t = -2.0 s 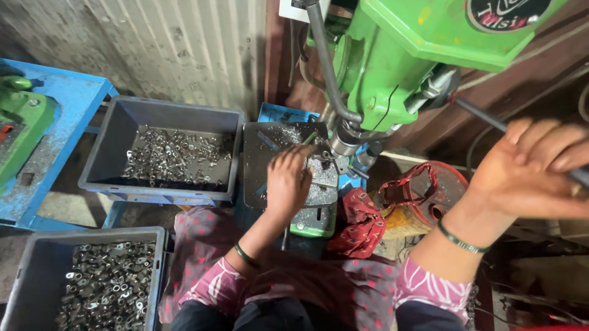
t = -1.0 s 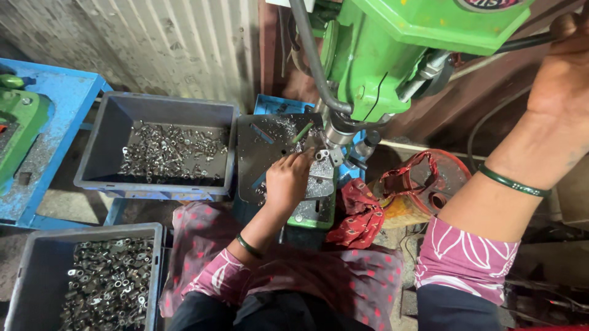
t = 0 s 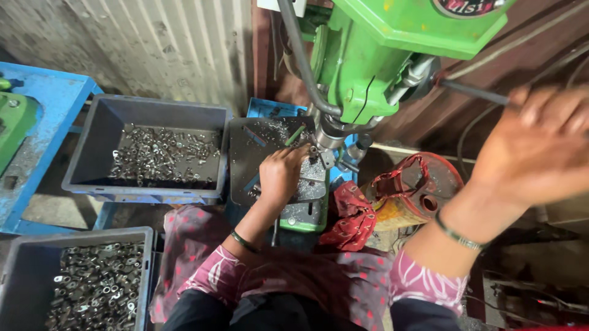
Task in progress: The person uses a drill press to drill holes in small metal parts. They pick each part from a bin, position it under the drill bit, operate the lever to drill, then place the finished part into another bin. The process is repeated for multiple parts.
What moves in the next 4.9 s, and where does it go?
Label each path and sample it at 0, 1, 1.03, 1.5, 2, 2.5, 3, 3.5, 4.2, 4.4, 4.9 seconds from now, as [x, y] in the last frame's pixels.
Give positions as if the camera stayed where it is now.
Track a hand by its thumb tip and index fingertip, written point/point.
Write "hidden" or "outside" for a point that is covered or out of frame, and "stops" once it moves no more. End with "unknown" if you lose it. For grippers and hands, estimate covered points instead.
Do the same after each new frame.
black drill press feed lever: [502, 99] [510, 62] [509, 55] [508, 53] [508, 52] [504, 54] [502, 53] [479, 125] [480, 133] [493, 112] [508, 55]
small metal ring lug: hidden hidden hidden hidden [252, 184] [296, 154] [312, 151] [312, 150] [313, 151] [313, 151] [308, 152]
left hand: [304, 158]/[307, 146] [303, 159]/[305, 150] [297, 158]/[301, 150] [255, 181]/[254, 164] [257, 190]/[254, 178] [299, 161]/[291, 150] [314, 159]/[304, 147] [313, 159]/[305, 148] [310, 162]/[304, 147] [304, 151]/[297, 153] [300, 157]/[296, 149]
right hand: outside/[548, 136] outside/[572, 72] outside/[572, 72] unknown

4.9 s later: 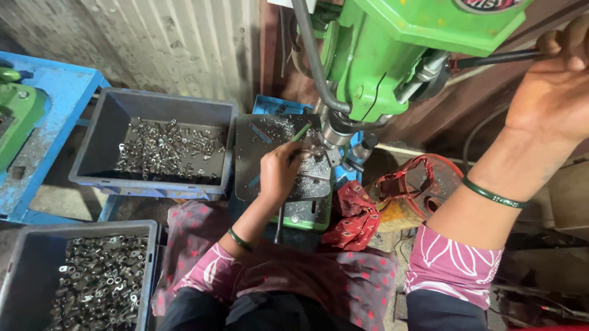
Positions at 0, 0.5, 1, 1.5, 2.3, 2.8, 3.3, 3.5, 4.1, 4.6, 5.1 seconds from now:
black drill press feed lever: [521, 56] [512, 81] [486, 128] [486, 130] [510, 59] [514, 59] [514, 58] [514, 59] [507, 97] [482, 132] [511, 80]
small metal ring lug: hidden hidden hidden hidden [275, 172] [289, 154] [318, 148] stops
left hand: [305, 155]/[302, 147] [318, 167]/[312, 144] [311, 166]/[310, 139] [304, 164]/[307, 138] [281, 173]/[269, 170] [290, 163]/[286, 147] [313, 158]/[306, 147] [312, 160]/[306, 148] [316, 156]/[312, 144] [312, 157]/[309, 144] [313, 144]/[306, 145]
right hand: outside/[578, 76] outside/[561, 111] [584, 210]/[523, 185] [577, 211]/[523, 184] outside/[543, 81] outside/[550, 87] outside/[554, 83] outside/[559, 82] outside/[550, 143] [575, 219]/[519, 186] outside/[564, 110]

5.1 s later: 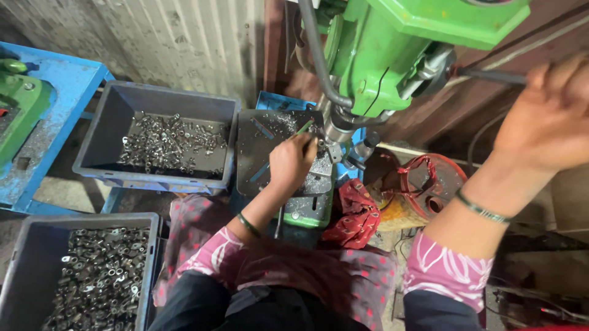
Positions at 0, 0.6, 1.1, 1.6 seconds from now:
black drill press feed lever: [515, 79] [514, 77] [516, 72] [507, 95]
left hand: [315, 141]/[309, 142] [307, 152]/[305, 144] [311, 170]/[309, 144] [312, 161]/[313, 141]
right hand: outside/[568, 110] outside/[553, 112] outside/[552, 104] outside/[546, 142]

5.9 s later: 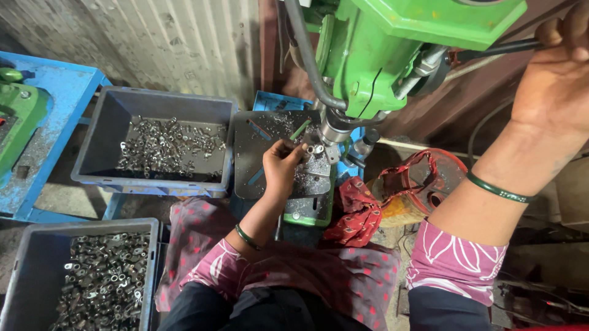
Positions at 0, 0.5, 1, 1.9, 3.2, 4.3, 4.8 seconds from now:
black drill press feed lever: hidden hidden [487, 125] [523, 33] [485, 120] [516, 34] hidden
small metal ring lug: [315, 149] [315, 148] [317, 142] [315, 145] [316, 144] [287, 140] hidden
left hand: [304, 146]/[299, 152] [314, 157]/[307, 149] [312, 159]/[311, 137] [310, 144]/[307, 150] [309, 152]/[312, 141] [285, 144]/[283, 132] [286, 195]/[279, 189]

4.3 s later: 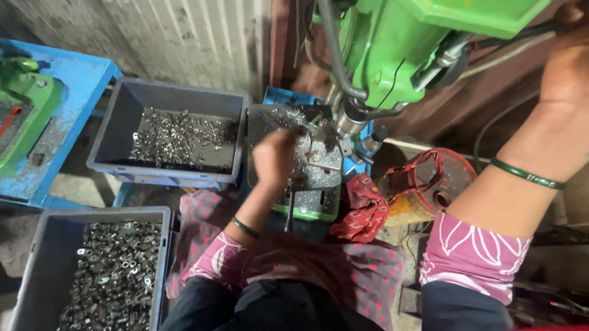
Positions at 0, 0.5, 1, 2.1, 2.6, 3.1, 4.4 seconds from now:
black drill press feed lever: [534, 31] hidden hidden [495, 115] [499, 125] hidden [528, 37]
small metal ring lug: hidden hidden [303, 144] [325, 144] stops
left hand: [296, 138]/[294, 126] [295, 189]/[289, 183] [305, 153]/[299, 139] [318, 151]/[318, 142] [320, 152]/[318, 140] [318, 136]/[315, 139] [314, 149]/[312, 145]

